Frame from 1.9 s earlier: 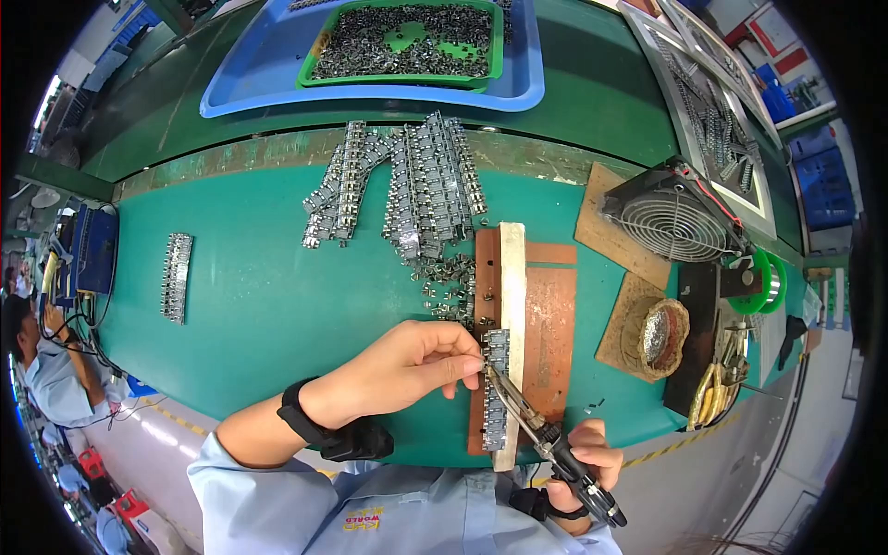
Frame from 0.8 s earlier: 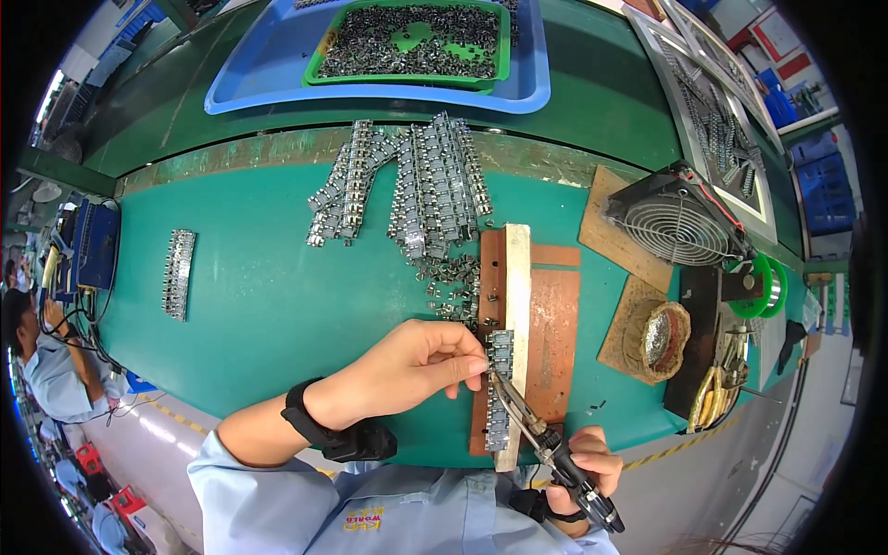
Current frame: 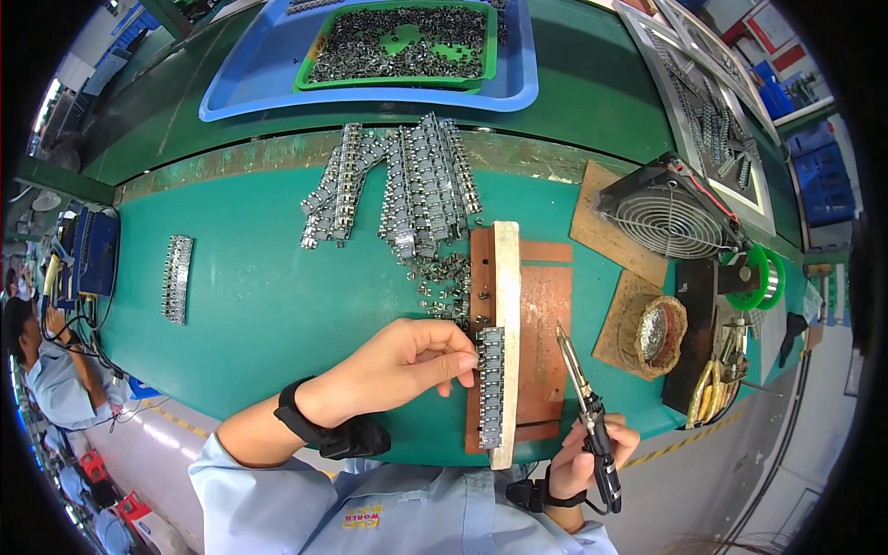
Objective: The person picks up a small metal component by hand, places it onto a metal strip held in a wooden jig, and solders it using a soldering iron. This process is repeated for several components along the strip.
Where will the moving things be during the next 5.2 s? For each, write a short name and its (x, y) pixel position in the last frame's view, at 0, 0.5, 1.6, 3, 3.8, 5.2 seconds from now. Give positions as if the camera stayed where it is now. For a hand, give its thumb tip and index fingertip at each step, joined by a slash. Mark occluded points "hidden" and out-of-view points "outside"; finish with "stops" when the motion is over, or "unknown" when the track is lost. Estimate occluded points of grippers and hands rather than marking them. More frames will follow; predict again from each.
small metal component: hidden (435, 328) (453, 360) (473, 377) (472, 374) hidden
left hand: (470, 360)/(472, 369) (428, 343)/(428, 332) (442, 366)/(444, 355) (462, 383)/(459, 354) (463, 377)/(466, 382) unknown

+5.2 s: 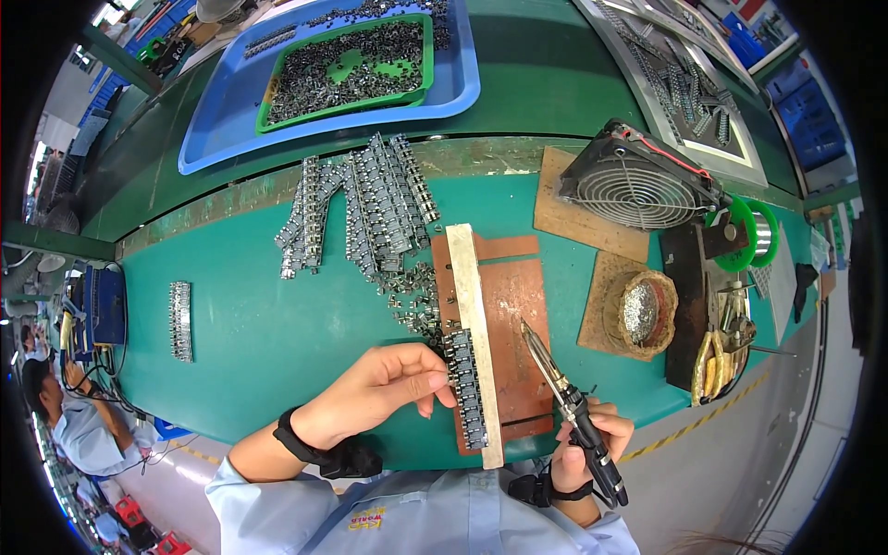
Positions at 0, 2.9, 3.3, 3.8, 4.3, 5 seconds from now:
black soldering iron: (576, 409) (541, 455) (548, 455) (618, 407) (584, 401) (583, 401)
right hand: (564, 455)/(593, 417) (527, 487)/(564, 454) (540, 491)/(573, 453) (598, 444)/(631, 408) (566, 443)/(598, 402) (564, 438)/(595, 404)

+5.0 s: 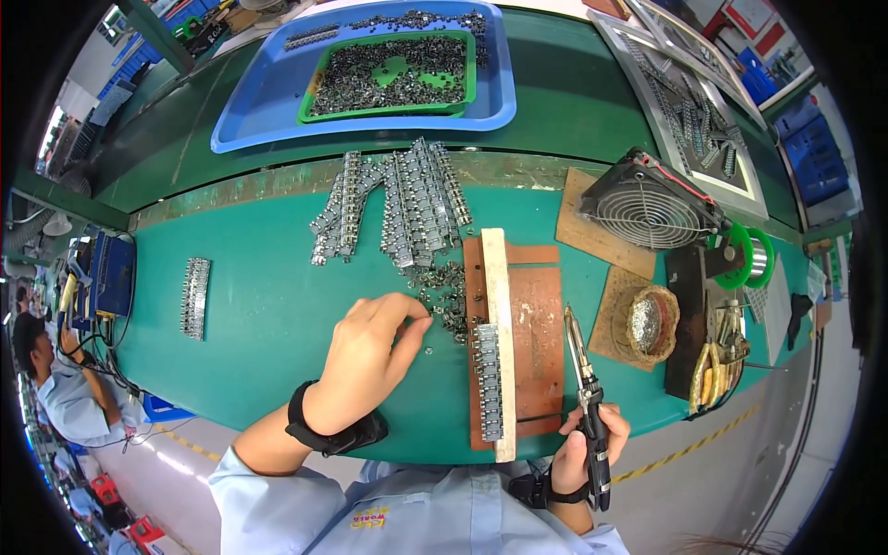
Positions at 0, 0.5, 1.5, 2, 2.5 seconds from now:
small metal component: (431, 316) (460, 370) (477, 386) stops
left hand: (422, 329)/(417, 322) (451, 371)/(457, 369) (469, 383)/(466, 381) stops

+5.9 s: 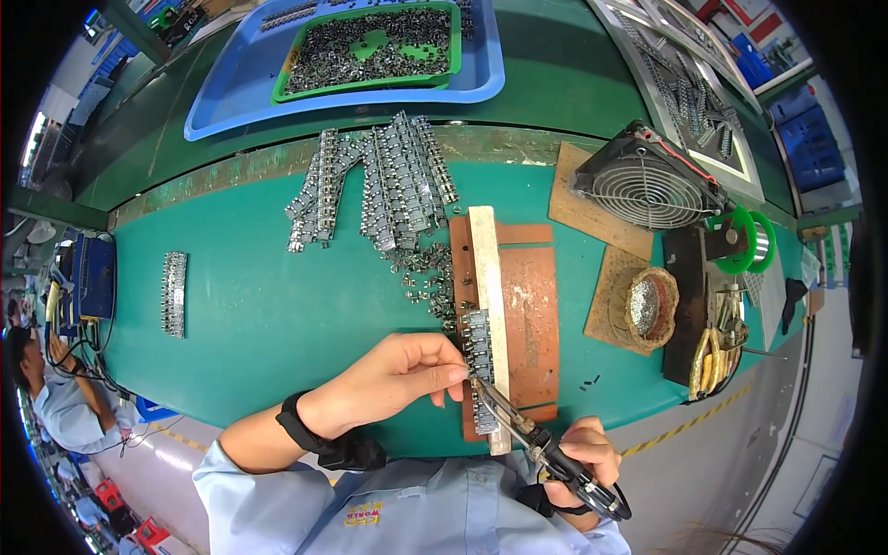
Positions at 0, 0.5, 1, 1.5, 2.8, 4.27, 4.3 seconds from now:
black soldering iron: (545, 447) (586, 393) (587, 396) (585, 400) (581, 403) (569, 447) (568, 448)
small metal component: hidden hidden (418, 317) (430, 349) (463, 379) stops
right hand: (532, 483)/(568, 446) (591, 435)/(602, 395) (590, 434)/(601, 398) (585, 436)/(598, 397) (576, 448)/(594, 402) (567, 489)/(591, 447) (566, 490)/(590, 448)

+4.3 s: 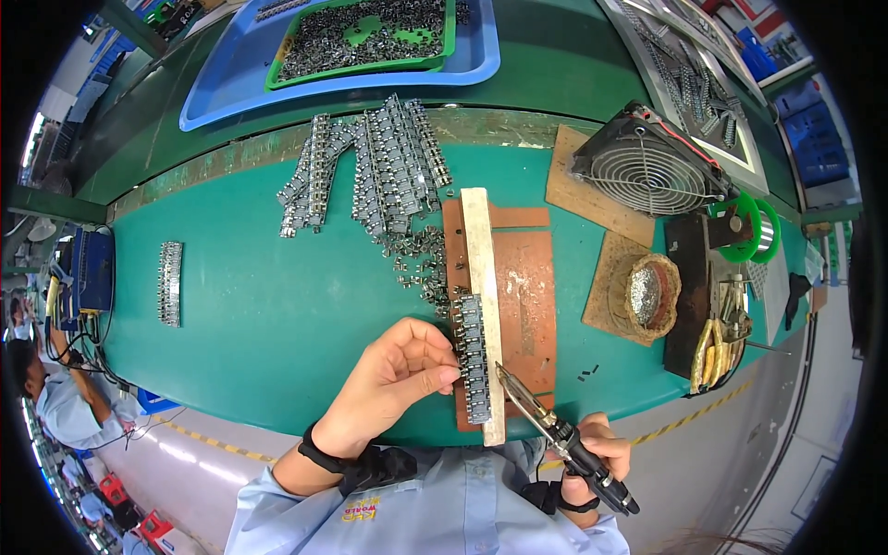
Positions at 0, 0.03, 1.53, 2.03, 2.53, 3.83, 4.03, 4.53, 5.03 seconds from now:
black soldering iron: (566, 440) (565, 440) (542, 447) (543, 448) (541, 449) (585, 383) stops
small metal component: hidden hidden hidden hidden hidden hidden hidden (406, 298) (441, 386)
right hand: (563, 483)/(588, 440) (561, 484)/(588, 440) (532, 480)/(563, 444) (532, 484)/(566, 449) (529, 483)/(562, 450) (566, 420)/(598, 383) (565, 421)/(597, 386) (558, 415)/(594, 387) (557, 411)/(591, 385)

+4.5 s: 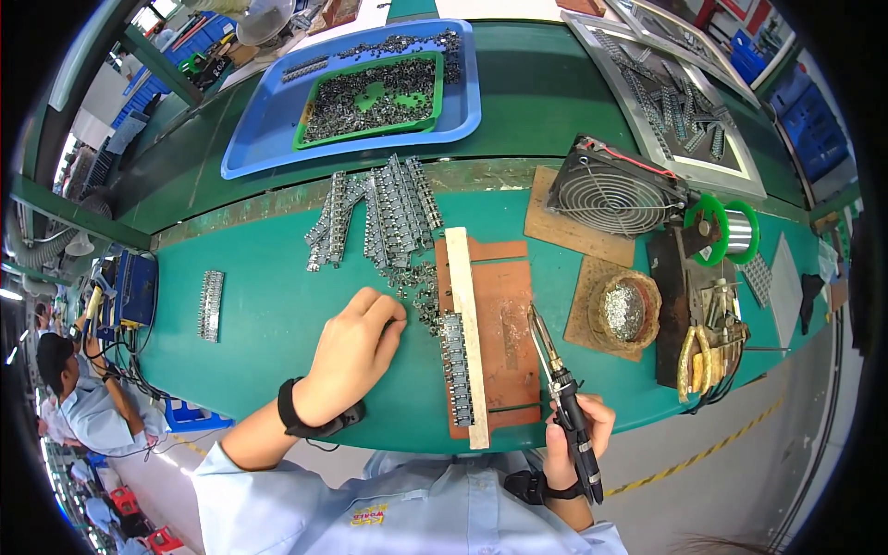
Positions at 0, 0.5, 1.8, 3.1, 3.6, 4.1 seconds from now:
black soldering iron: (566, 397) (564, 397) (564, 397) (536, 462) (528, 459) (527, 459)
small metal component: (407, 321) (432, 393) (450, 389) hidden (452, 393) (452, 393)
left hand: (396, 328)/(393, 321) (419, 394)/(428, 388) (441, 388)/(433, 365) unknown
right hand: (544, 426)/(579, 400) (543, 423)/(576, 398) (545, 428)/(577, 399) (524, 491)/(559, 461) (517, 487)/(547, 458) (517, 488)/(544, 461)

